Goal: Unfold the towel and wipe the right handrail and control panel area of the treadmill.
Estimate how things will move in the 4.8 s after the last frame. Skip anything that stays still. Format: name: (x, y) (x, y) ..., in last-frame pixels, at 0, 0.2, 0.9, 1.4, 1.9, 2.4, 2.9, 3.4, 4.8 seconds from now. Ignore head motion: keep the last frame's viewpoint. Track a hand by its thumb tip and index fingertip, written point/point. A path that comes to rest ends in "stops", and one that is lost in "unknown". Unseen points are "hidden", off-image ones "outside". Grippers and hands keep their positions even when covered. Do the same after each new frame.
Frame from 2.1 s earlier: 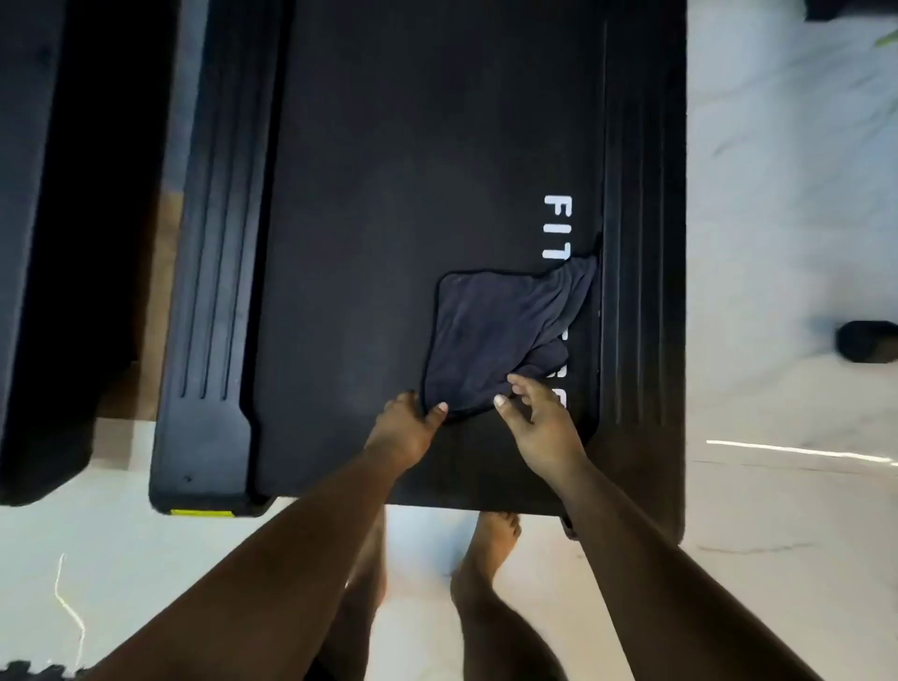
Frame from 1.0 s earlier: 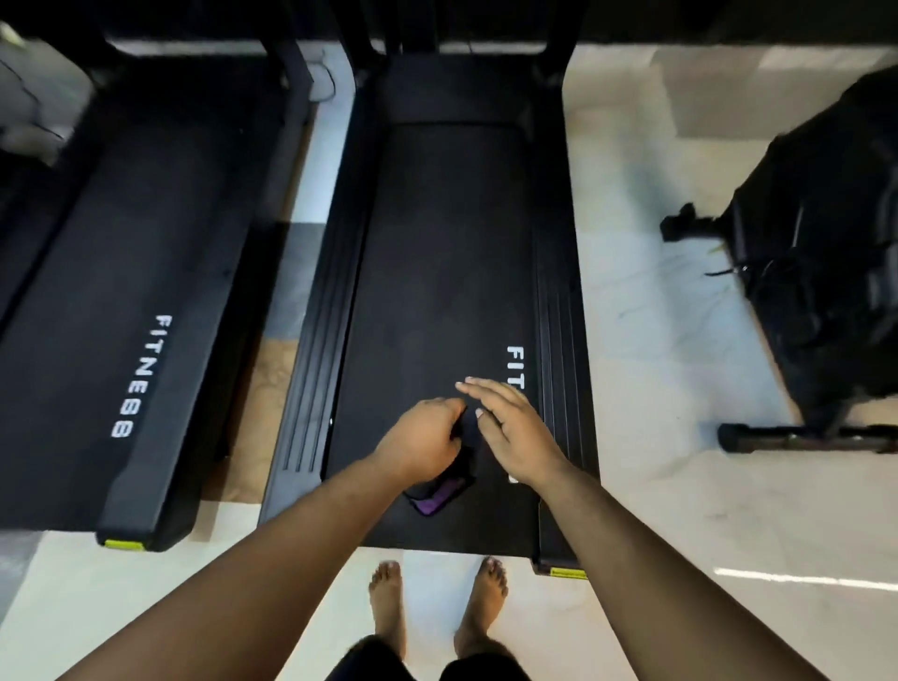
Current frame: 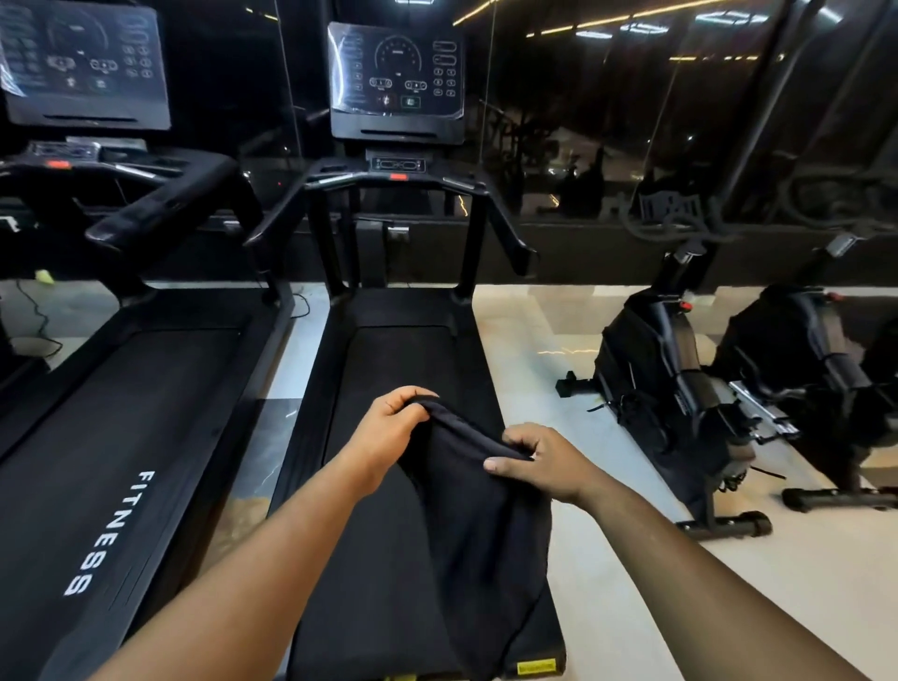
purple and dark grey towel: (480, 527) (503, 503) (674, 474) (640, 381) (677, 343) (658, 340) (607, 294) (543, 237) (534, 233)
left hand: (424, 415)/(442, 404) (453, 398)/(471, 390) (691, 408)/(685, 382) (666, 332)/(675, 326) (676, 266)/(674, 278) (659, 316)/(618, 303) (598, 263)/(586, 267) (536, 234)/(526, 244) (533, 220)/(508, 218)
right hand: (485, 463)/(518, 464) (545, 464)/(572, 463) (666, 375)/(676, 382) (688, 345)/(687, 340) (699, 327)/(689, 324) (677, 321)/(672, 300) (617, 255)/(616, 263) (543, 205)/(544, 206) (530, 234)/(530, 227)

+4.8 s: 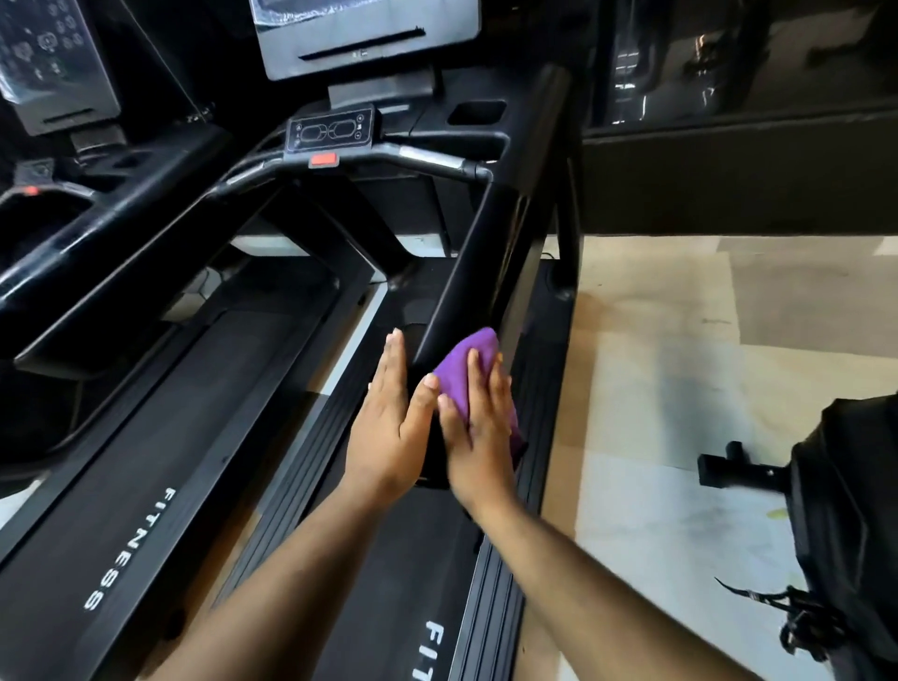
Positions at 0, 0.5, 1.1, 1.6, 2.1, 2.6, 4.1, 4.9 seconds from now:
purple and dark grey towel: (473, 376) (455, 358) (476, 340) (474, 371) (459, 341) (461, 357) (500, 255) (490, 246)
left hand: (428, 375)/(397, 330) (430, 374)/(386, 330) (446, 380)/(402, 330) (450, 381)/(404, 332) (453, 377)/(388, 328) (449, 380)/(394, 326) (505, 335)/(439, 277) (499, 329)/(437, 274)
right hand: (440, 397)/(472, 348) (435, 370)/(440, 324) (460, 354)/(490, 314) (451, 385)/(483, 340) (432, 364)/(439, 313) (447, 357)/(460, 316) (485, 273)/(499, 240) (478, 248)/(487, 216)

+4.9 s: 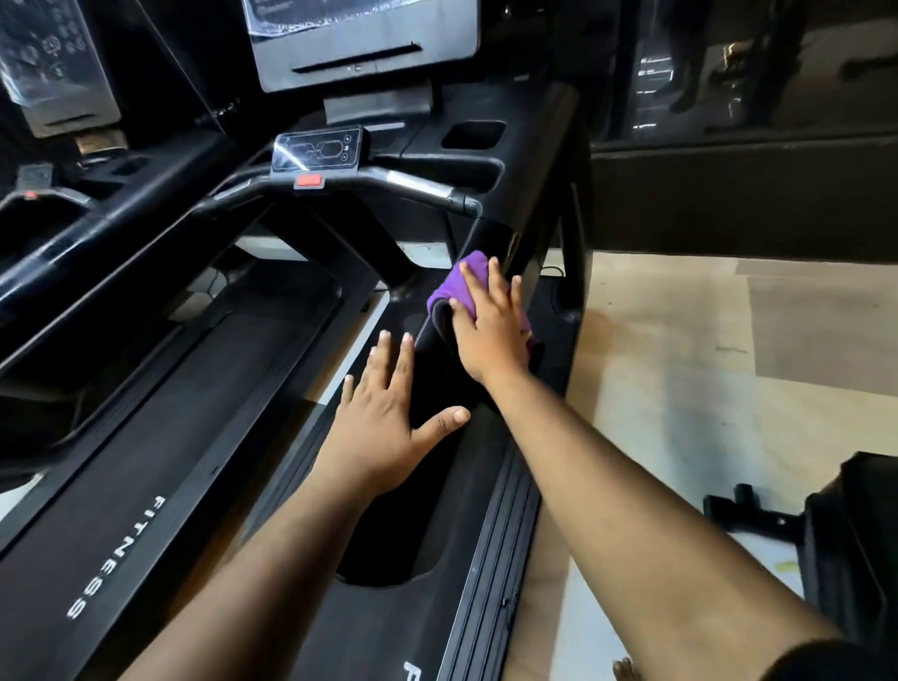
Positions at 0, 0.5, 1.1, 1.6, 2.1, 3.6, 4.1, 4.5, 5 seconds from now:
purple and dark grey towel: (470, 295) (473, 265) (481, 283) (515, 279) (487, 227) (522, 242) (509, 181) (514, 157) (530, 155)
left hand: (461, 408)/(404, 332) (471, 408)/(415, 323) (495, 358)/(436, 285) (495, 358)/(440, 287) (496, 356)/(436, 285) (524, 282)/(463, 230) (532, 238)/(468, 195) (531, 227)/(468, 176) (535, 221)/(473, 182)
right hand: (455, 298)/(468, 262) (444, 275)/(452, 247) (463, 309)/(465, 270) (516, 268)/(531, 255) (473, 228)/(483, 200) (512, 247)/(538, 225) (498, 183)/(499, 159) (495, 164)/(493, 143) (520, 163)/(532, 136)

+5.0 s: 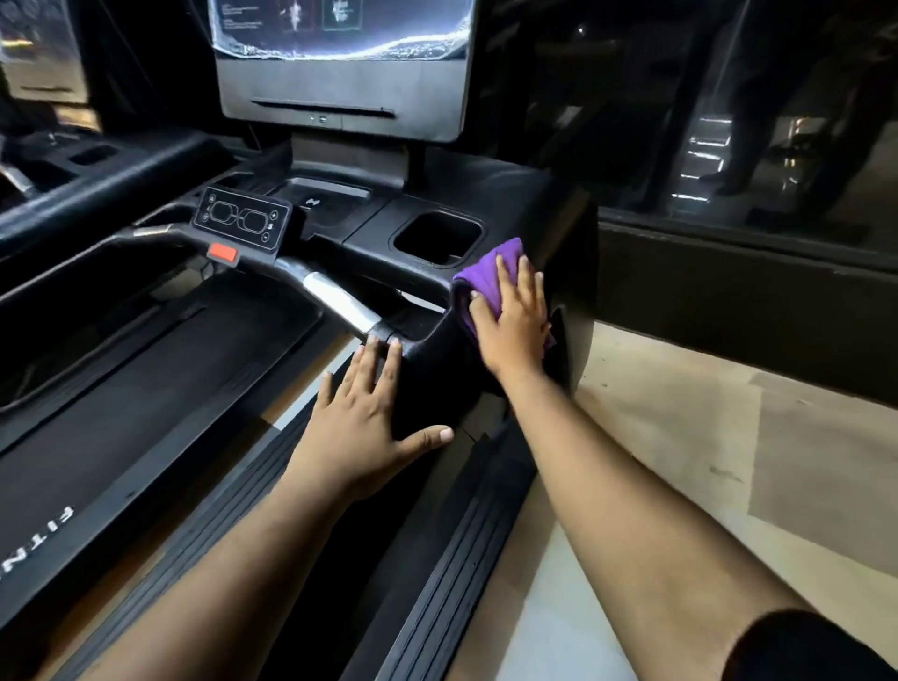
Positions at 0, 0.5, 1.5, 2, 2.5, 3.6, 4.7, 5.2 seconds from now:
purple and dark grey towel: (494, 286) (514, 331) (485, 287) (466, 276) (433, 259) (395, 242) (486, 246) (491, 232)
left hand: (450, 426)/(393, 333) (452, 424)/(402, 332) (466, 381)/(396, 308) (453, 352)/(381, 299) (439, 305)/(357, 270) (440, 304)/(355, 267) (442, 301)/(363, 269) (468, 315)/(389, 267)
right hand: (478, 297)/(503, 261) (499, 333)/(539, 320) (463, 314)/(460, 268) (437, 303)/(435, 256) (406, 287)/(385, 242) (374, 270)/(348, 235) (457, 267)/(455, 237) (446, 260)/(464, 267)

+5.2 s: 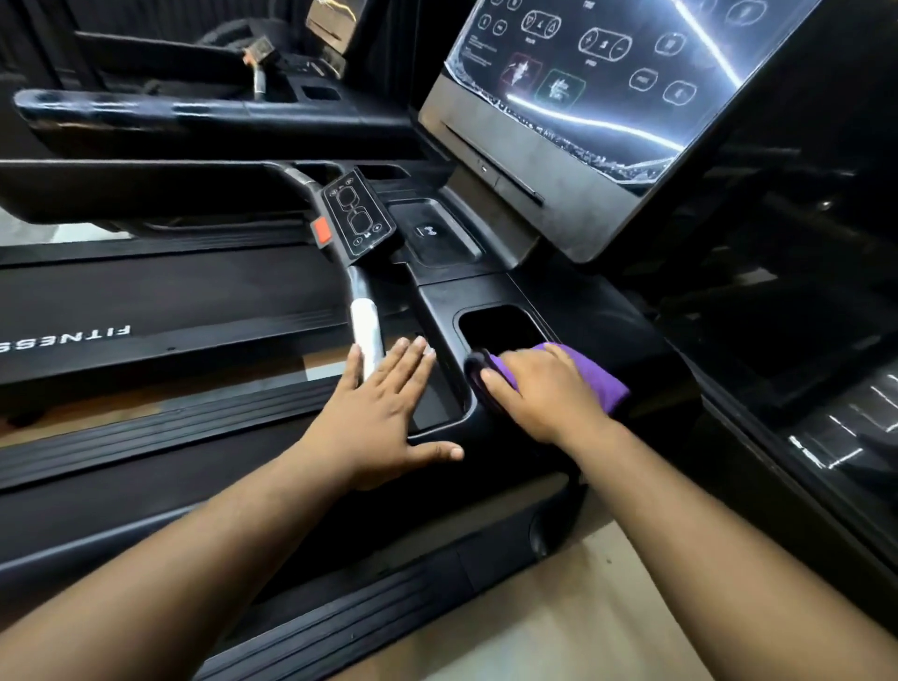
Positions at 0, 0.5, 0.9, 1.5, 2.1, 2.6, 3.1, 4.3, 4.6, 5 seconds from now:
purple and dark grey towel: (554, 374) (559, 365) (560, 365) (553, 341) (556, 353) (567, 363) (517, 382) (463, 321) (486, 370) (479, 361)
right hand: (488, 371)/(508, 385) (505, 375)/(518, 372) (519, 396)/(513, 343) (514, 343)/(517, 311) (465, 327)/(489, 355) (505, 378)/(521, 328) (501, 409)/(510, 360) (434, 336)/(459, 287) (503, 409)/(497, 351) (464, 387)/(478, 365)

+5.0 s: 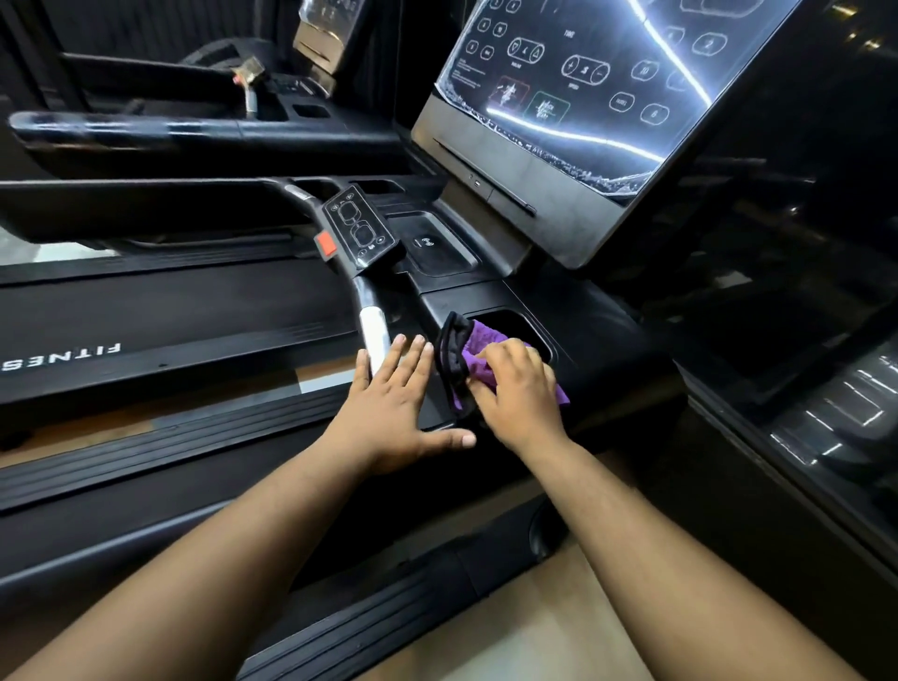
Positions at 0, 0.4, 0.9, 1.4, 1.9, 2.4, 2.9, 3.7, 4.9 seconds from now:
purple and dark grey towel: (484, 362) (416, 412) (298, 520) (380, 480) (215, 533) (38, 599) outside outside outside
left hand: (471, 433)/(426, 339) (411, 391)/(416, 385) (248, 500)/(239, 461) (36, 618)/(91, 499) outside outside outside outside outside
right hand: (471, 386)/(484, 366) (392, 459)/(408, 407) (302, 453)/(390, 397) (302, 474)/(361, 414) (170, 531)/(234, 462) outside/(92, 504) outside outside outside

